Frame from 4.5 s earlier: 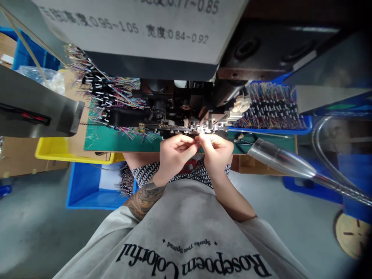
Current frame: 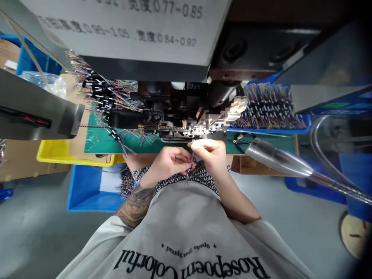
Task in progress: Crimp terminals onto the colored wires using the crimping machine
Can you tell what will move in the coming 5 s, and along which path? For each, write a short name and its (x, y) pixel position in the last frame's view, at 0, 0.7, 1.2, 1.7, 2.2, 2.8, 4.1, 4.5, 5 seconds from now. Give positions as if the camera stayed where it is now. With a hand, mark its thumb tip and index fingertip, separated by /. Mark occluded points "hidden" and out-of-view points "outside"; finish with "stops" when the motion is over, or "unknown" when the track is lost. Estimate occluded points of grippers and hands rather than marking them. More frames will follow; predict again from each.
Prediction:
colored wire bundle with black sleeve: (191, 162) (193, 146) (193, 144) stops
left hand: (192, 165)/(192, 160) (196, 146)/(191, 146) (194, 143)/(190, 145) (197, 145)/(192, 145) (196, 145)/(193, 145) (196, 143)/(193, 144) (198, 145)/(194, 145) (196, 142)/(194, 144) (198, 145)/(195, 145)
right hand: (191, 145)/(189, 148) (197, 137)/(192, 142) (197, 134)/(192, 140) (197, 134)/(195, 147) (196, 138)/(192, 141) (197, 135)/(192, 140) (199, 137)/(195, 141) stops

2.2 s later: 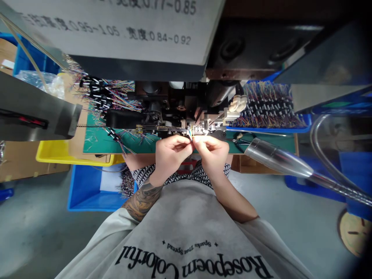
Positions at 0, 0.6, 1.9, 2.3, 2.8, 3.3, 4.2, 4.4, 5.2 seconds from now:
right hand: (195, 138)/(191, 141) (196, 135)/(191, 139) (198, 137)/(194, 141) (198, 134)/(193, 141) (198, 135)/(194, 142) (195, 138)/(191, 138) (195, 137)/(192, 142) (195, 140)/(192, 140) (198, 134)/(200, 150)

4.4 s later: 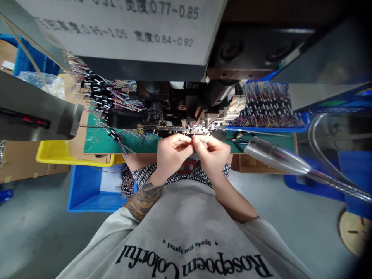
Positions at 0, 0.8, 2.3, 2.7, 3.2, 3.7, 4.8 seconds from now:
colored wire bundle with black sleeve: (193, 143) (195, 143) (194, 144) (192, 144) (218, 167) (330, 110) hidden
colored wire bundle with black sleeve: (116, 136) (116, 136) (116, 136) (116, 136) (116, 136) (117, 136) (121, 144)
left hand: (196, 145)/(193, 144) (198, 145)/(193, 144) (198, 145)/(193, 145) (194, 144)/(192, 144) (157, 148)/(160, 149) (114, 143)/(114, 134) (120, 143)/(120, 142)
right hand: (196, 139)/(192, 139) (199, 134)/(200, 150) (196, 133)/(193, 144) (195, 138)/(192, 141) (228, 160)/(229, 168) outside unknown

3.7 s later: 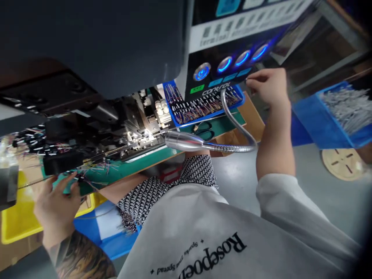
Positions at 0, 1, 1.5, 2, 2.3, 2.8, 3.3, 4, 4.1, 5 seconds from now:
colored wire bundle with black sleeve: (80, 177) (88, 183) (73, 194) (88, 209) (151, 169) (148, 168) (152, 168) (144, 156) (145, 156) (149, 159)
left hand: (80, 185)/(77, 177) (85, 183)/(86, 181) (73, 188)/(73, 184) (103, 198)/(101, 192) (158, 174)/(160, 168) (155, 171)/(156, 166) (160, 172)/(159, 168) (152, 158)/(151, 157) stops

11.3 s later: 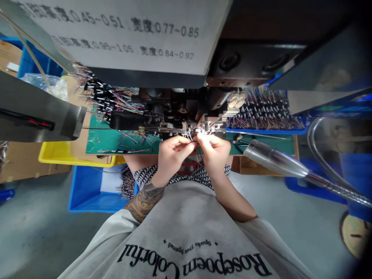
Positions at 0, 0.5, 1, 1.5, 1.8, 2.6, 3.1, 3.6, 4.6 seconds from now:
colored wire bundle with black sleeve: (195, 144) (195, 144) (196, 146) (197, 146) (195, 146) (200, 171) (208, 185) (202, 172) (197, 149)
left hand: (196, 144)/(193, 146) (199, 147)/(195, 147) (196, 144)/(195, 146) (198, 149)/(194, 148) (199, 148)/(196, 147) (205, 170)/(203, 172) (213, 185)/(209, 187) (208, 166)/(204, 167) (197, 146)/(196, 148)
right hand: (198, 135)/(194, 140) (199, 134)/(195, 139) (201, 135)/(195, 139) (197, 134)/(194, 143) (196, 136)/(194, 142) (204, 154)/(201, 158) (236, 159)/(231, 158) (239, 150)/(232, 155) (199, 136)/(196, 145)

